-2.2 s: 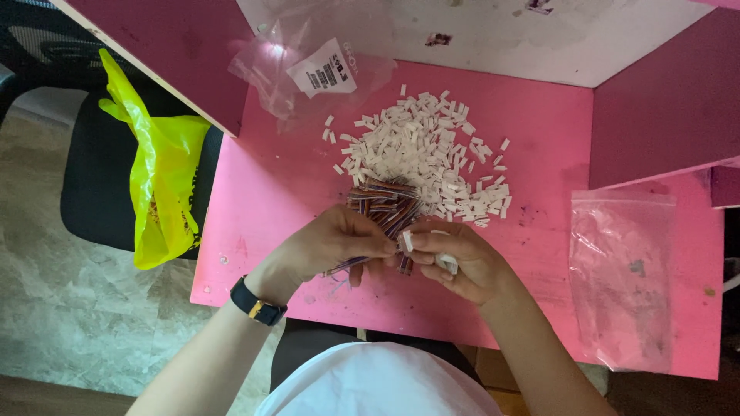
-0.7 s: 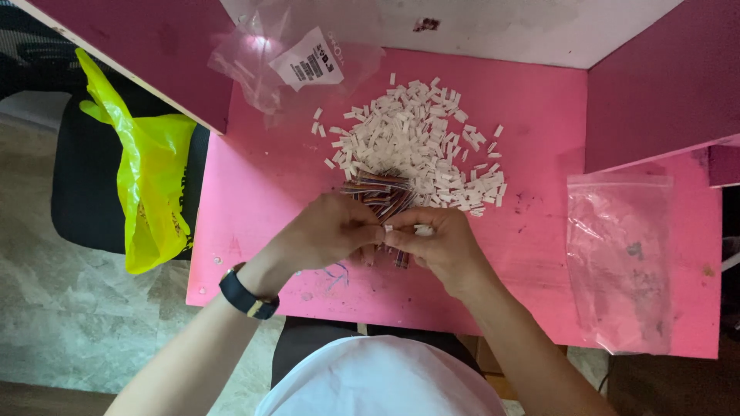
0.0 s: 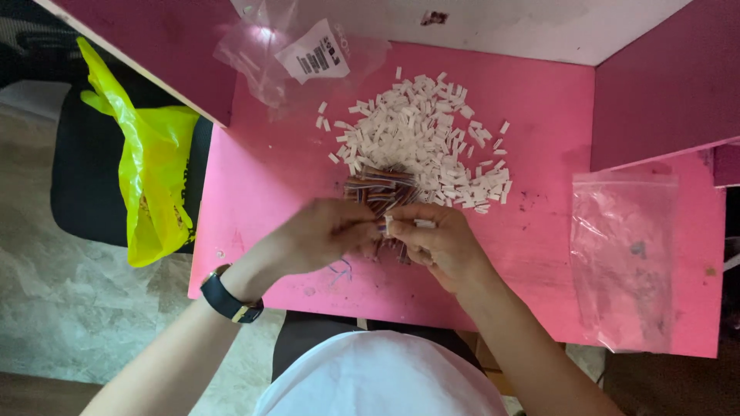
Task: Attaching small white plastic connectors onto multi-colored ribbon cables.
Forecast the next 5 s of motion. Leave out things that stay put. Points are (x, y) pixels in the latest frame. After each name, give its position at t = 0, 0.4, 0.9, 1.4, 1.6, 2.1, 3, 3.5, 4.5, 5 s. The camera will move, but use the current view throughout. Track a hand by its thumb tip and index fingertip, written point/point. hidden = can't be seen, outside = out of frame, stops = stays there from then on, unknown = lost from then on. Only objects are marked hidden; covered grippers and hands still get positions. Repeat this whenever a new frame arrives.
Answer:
multi-colored ribbon cable: (370, 224) (359, 225) (332, 205) (308, 212) (299, 215) stops
multi-colored ribbon cable: hidden hidden hidden hidden (370, 206) (401, 205) (384, 259) (388, 246) (358, 267) (353, 264)
handful of white plastic connectors: (424, 224) (419, 228) (435, 246) (436, 235) (403, 242) (416, 264) (439, 247) (441, 240) (450, 265) (451, 264)
small white plastic connector: (387, 225) (382, 226) (346, 203) (336, 204) (332, 204) (323, 205) stops
left hand: (367, 227)/(375, 242) (368, 235)/(368, 243) (335, 214)/(344, 213) (366, 179)/(371, 169) (380, 212)/(376, 210) (398, 236)/(400, 240) (402, 244)/(405, 254) (399, 242)/(409, 248) (393, 255)/(398, 264) (391, 256)/(394, 264)
right hand: (392, 231)/(390, 216) (384, 234)/(385, 221) (413, 215)/(401, 210) (429, 197)/(416, 210) (389, 207)/(383, 226) (388, 250)/(403, 261) (407, 209)/(412, 234) (422, 208)/(414, 212) (421, 247)/(410, 238) (420, 249)/(410, 237)

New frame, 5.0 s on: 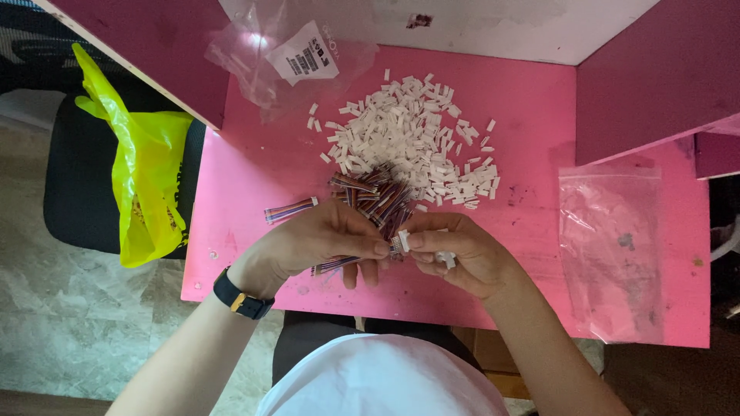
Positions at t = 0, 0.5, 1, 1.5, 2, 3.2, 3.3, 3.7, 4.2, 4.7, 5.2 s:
multi-colored ribbon cable: (347, 260) (348, 259) (348, 256) (354, 255) (373, 242) (369, 226) (350, 213) (304, 206) stops
multi-colored ribbon cable: hidden hidden hidden hidden hidden hidden hidden hidden hidden (421, 202) (403, 271)
handful of white plastic connectors: (445, 258) (445, 259) (446, 259) (434, 237) (425, 231) (413, 229) (425, 231) (468, 240) (465, 243) (461, 247) (456, 253)
small white plastic connector: (402, 242) (401, 242) (401, 243) (396, 247) (397, 236) (388, 229) (371, 210) (329, 197) stops
left hand: (385, 250)/(388, 259) (384, 251)/(386, 260) (387, 249)/(387, 257) (381, 249)/(381, 252) (375, 239)/(381, 252) (375, 235)/(368, 243) (361, 212)/(355, 217) (390, 250)/(389, 247) (417, 246)/(411, 242) (438, 222)/(437, 233) (429, 249)/(434, 257)
right hand: (414, 244)/(403, 232) (412, 244)/(399, 232) (410, 246)/(400, 231) (400, 254)/(396, 239) (401, 240)/(399, 227) (389, 229)/(390, 223) (412, 214)/(406, 215) (462, 199)/(454, 216) (438, 263)/(441, 272) (426, 240)/(427, 248) (423, 218)/(421, 233)

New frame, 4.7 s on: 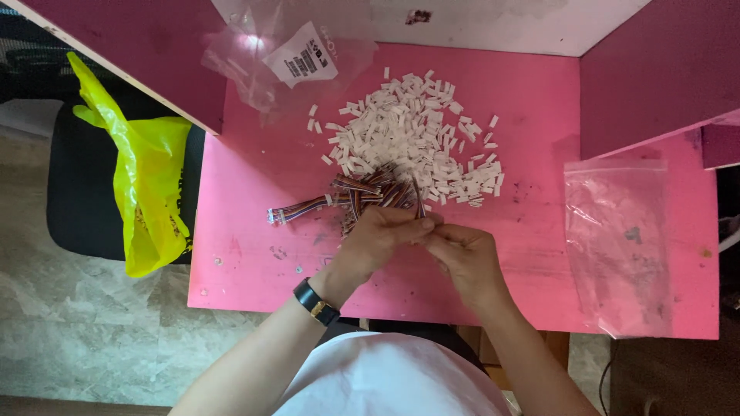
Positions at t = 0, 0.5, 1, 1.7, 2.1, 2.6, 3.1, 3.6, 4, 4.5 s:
multi-colored ribbon cable: (417, 201) (398, 269) (384, 261) (359, 264) (353, 266) (353, 263) (373, 249) (378, 239) (376, 242) (302, 196)
handful of white plastic connectors: (458, 246) (452, 251) (446, 253) (450, 271) (453, 269) (457, 271) (444, 240) (442, 237) (436, 244) (461, 252)
small white plastic connector: hidden hidden hidden (406, 243) (408, 248) (409, 248) (404, 240) (404, 236) (397, 243) (318, 186)
left hand: (434, 220)/(434, 231) (424, 248)/(430, 256) (410, 237)/(417, 242) (393, 252)/(404, 254) (394, 259)/(401, 265) (393, 259)/(397, 261) (392, 250)/(394, 255) (390, 243)/(395, 252) (380, 245)/(387, 258) (307, 195)/(318, 196)
right hand: (424, 238)/(425, 246) (419, 217)/(417, 232) (413, 207)/(416, 219) (422, 250)/(408, 242) (423, 252)/(408, 235) (426, 252)/(408, 232) (410, 251)/(408, 234) (406, 248)/(407, 231) (398, 252)/(396, 238) (439, 198)/(431, 218)

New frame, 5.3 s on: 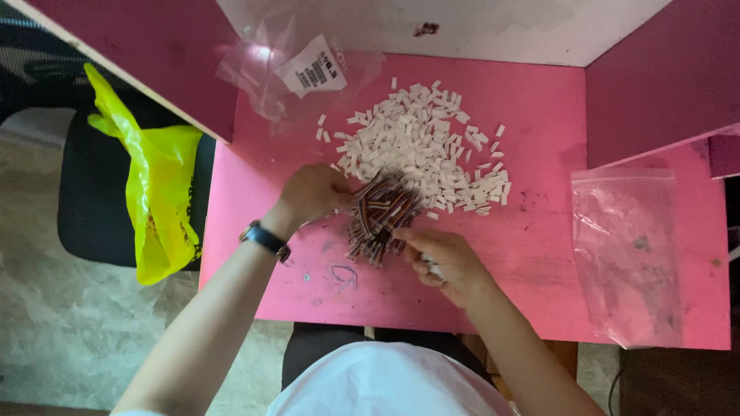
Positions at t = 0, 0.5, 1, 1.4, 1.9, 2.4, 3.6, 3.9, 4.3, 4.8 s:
multi-colored ribbon cable: (349, 196) (403, 199) (406, 251) (391, 242) (391, 231) (388, 225) (361, 237) (365, 235) (381, 231) (402, 220)
handful of white plastic connectors: (434, 269) (446, 258) (461, 246) (443, 244) (448, 229) (453, 234) (464, 242) (464, 243) (469, 243) (469, 238)
left hand: (354, 201)/(347, 196) (415, 208)/(417, 215) (422, 241)/(426, 246) (410, 218)/(418, 223) (418, 211)/(427, 213) (417, 209)/(426, 206) (408, 226)/(411, 230) (408, 226)/(413, 227) (408, 232)/(412, 231) (407, 213)/(421, 224)
right hand: (409, 234)/(401, 242) (400, 238)/(406, 258) (435, 212)/(435, 235) (433, 200)/(413, 195) (434, 211)/(426, 204) (436, 203)/(438, 208) (443, 221)/(430, 207) (442, 220)/(429, 203) (440, 222)/(431, 206) (434, 215)/(436, 204)

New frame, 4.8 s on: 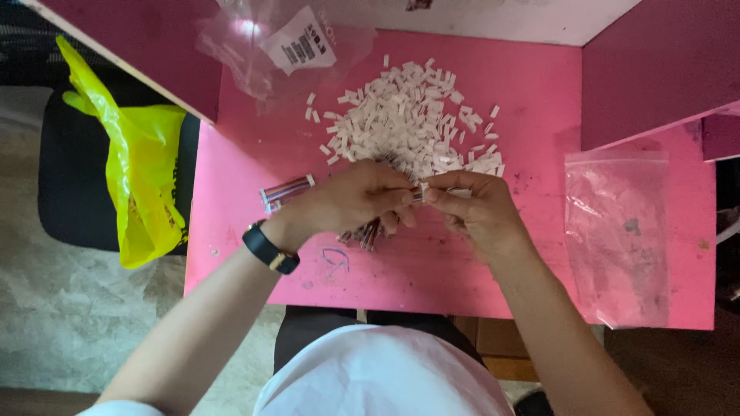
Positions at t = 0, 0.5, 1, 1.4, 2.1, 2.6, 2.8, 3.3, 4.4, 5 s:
multi-colored ribbon cable: (400, 198) (382, 203) (285, 175) (278, 172) stops
multi-colored ribbon cable: hidden hidden hidden (378, 204) (393, 185) (393, 186) (388, 195) (393, 197) (386, 242) (375, 242)
handful of white plastic connectors: (465, 222) (465, 218) (465, 213) (441, 222) (436, 222) (433, 223) (431, 228) (432, 232) (450, 199) (438, 236)
small white plastic connector: (423, 192) (401, 206) (302, 165) stops
left hand: (402, 195)/(417, 208) (390, 211)/(395, 222) (300, 183)/(304, 176) (362, 208)/(356, 207) (393, 199)/(391, 180) (401, 212)/(404, 213) (389, 168)/(403, 171) (397, 204)/(404, 203) (403, 215)/(408, 229) (392, 224)/(401, 226)
right hand: (431, 198)/(432, 188) (414, 212)/(415, 201) (454, 170)/(439, 186) (417, 183)/(419, 209) (401, 203)/(403, 225) (401, 226)/(401, 234) (398, 231)/(401, 242) (396, 236)/(401, 247) (412, 192)/(410, 197) (420, 204)/(410, 202)

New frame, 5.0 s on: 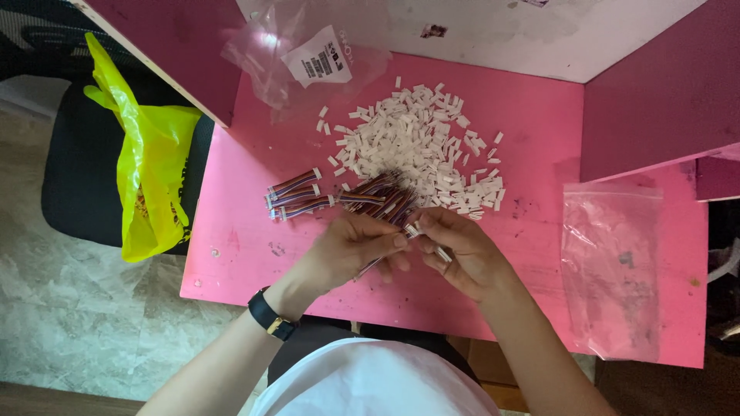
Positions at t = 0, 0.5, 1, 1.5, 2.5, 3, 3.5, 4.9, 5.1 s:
multi-colored ribbon cable: (382, 257) (374, 253) (364, 260) (361, 257) (359, 254) (358, 256) (374, 249) (376, 235) (382, 235)
handful of white plastic connectors: (443, 253) (447, 264) (453, 262) (452, 262) (458, 263) (457, 264) (442, 240) stops
small white plastic connector: hidden (412, 236) (416, 243) (413, 242) (412, 247) (410, 244) (403, 244) stops
left hand: (400, 240)/(408, 242) (398, 243)/(408, 245) (400, 252)/(406, 261) (399, 251)/(402, 257) (392, 249)/(398, 257) (395, 249)/(400, 253) (391, 255)/(391, 260) (385, 240)/(385, 249) (391, 241)/(386, 245)
right hand: (427, 220)/(417, 218) (419, 247)/(409, 230) (427, 246)/(414, 229) (427, 248)/(415, 230) (421, 254)/(413, 235) (421, 250)/(411, 234) (411, 248)/(408, 235) (398, 249)/(399, 233) (403, 245)/(402, 230)

